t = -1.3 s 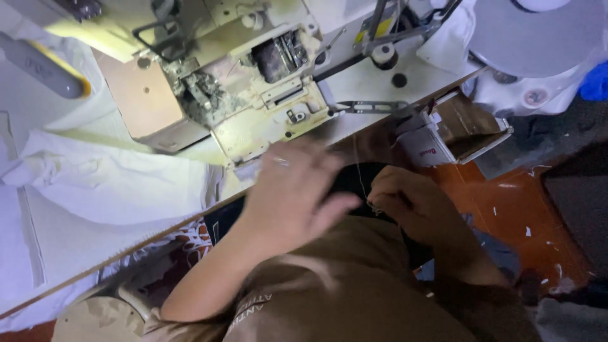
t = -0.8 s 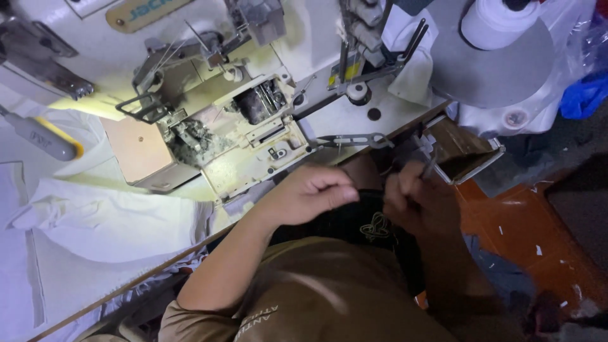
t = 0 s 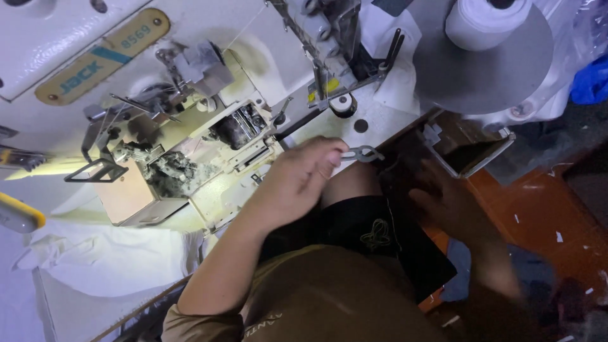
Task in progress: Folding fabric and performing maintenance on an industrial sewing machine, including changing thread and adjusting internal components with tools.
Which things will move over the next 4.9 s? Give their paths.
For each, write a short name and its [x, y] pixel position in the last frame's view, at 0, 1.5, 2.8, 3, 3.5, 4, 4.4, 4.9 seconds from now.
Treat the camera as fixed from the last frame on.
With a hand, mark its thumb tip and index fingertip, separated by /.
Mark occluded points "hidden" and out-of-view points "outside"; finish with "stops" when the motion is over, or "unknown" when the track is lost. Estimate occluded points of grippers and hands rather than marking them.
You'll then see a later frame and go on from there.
metal tweezers: hidden [365, 133] [328, 174] [328, 173] [333, 99] stops
thin white thread: hidden [306, 120] [312, 143] [314, 141] [319, 74] [319, 73] [317, 70] [315, 71]
left hand: [335, 157]/[347, 156] [306, 145]/[313, 148] [310, 151]/[317, 144] [311, 150]/[319, 143] [292, 120]/[289, 104] [298, 89]/[301, 78] [307, 81]/[306, 70] [311, 81]/[310, 67]
right hand: [412, 181]/[421, 181] [341, 136]/[340, 150] [337, 179]/[320, 182] [335, 178]/[319, 179] [336, 114]/[324, 108] [337, 111]/[324, 106] [336, 107]/[323, 102] [332, 106]/[320, 102]

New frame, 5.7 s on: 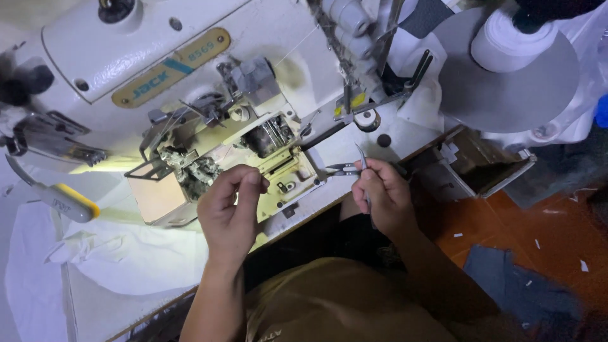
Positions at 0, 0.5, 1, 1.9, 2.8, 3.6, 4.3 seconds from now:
metal tweezers: [364, 166] [360, 176] [321, 209] [321, 217] [329, 127] [324, 128] [321, 137]
left hand: [254, 172]/[263, 175] [212, 225]/[221, 226] [259, 204]/[263, 205] [294, 183]/[299, 181] [271, 221]/[262, 208] [268, 217]/[260, 205] [270, 211]/[263, 199]
right hand: [368, 171]/[355, 162] [361, 182]/[352, 177] [325, 213]/[312, 203] [319, 207]/[305, 202] [335, 137]/[326, 134] [330, 137]/[323, 132] [328, 145]/[317, 148]

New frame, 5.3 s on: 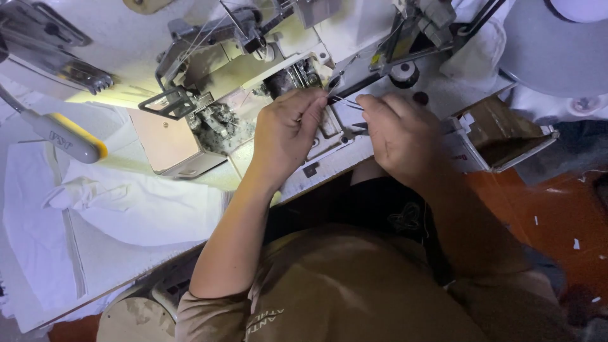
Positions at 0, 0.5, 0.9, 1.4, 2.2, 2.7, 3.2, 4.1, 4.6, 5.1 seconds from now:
metal tweezers: [355, 105] [350, 105] [352, 98] [347, 91] [342, 90] [341, 89] [341, 89] [340, 91] [335, 114] [363, 105]
left hand: [323, 100]/[331, 96] [325, 102]/[331, 99] [313, 135]/[309, 119] [312, 151]/[306, 140] [311, 153]/[305, 141] [311, 153]/[304, 141] [310, 152]/[303, 141] [310, 152]/[304, 140] [321, 107]/[324, 96] [319, 102]/[322, 108]
right hand: [367, 110]/[355, 98] [371, 105]/[357, 94] [367, 105]/[363, 115] [353, 104]/[361, 108] [351, 100]/[357, 110] [347, 98]/[359, 114] [348, 98]/[361, 113] [350, 96]/[363, 115] [350, 119]/[364, 141] [348, 108]/[347, 99]

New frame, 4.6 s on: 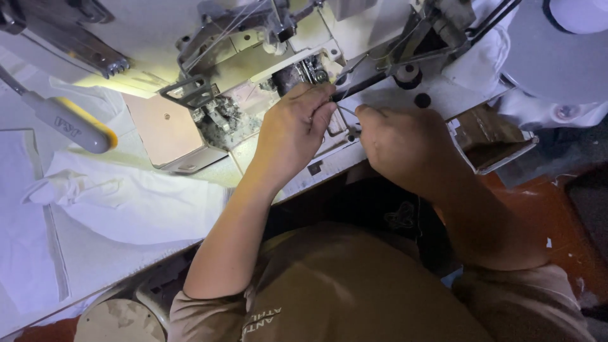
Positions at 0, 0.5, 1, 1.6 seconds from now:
metal tweezers: [349, 111] [380, 103] [356, 104] [360, 100]
left hand: [335, 104]/[337, 93] [333, 99]/[334, 104] [335, 100]/[339, 113] [343, 108]/[349, 97]
right hand: [364, 117]/[376, 139] [365, 106]/[364, 97] [348, 102]/[341, 103] [352, 102]/[348, 108]

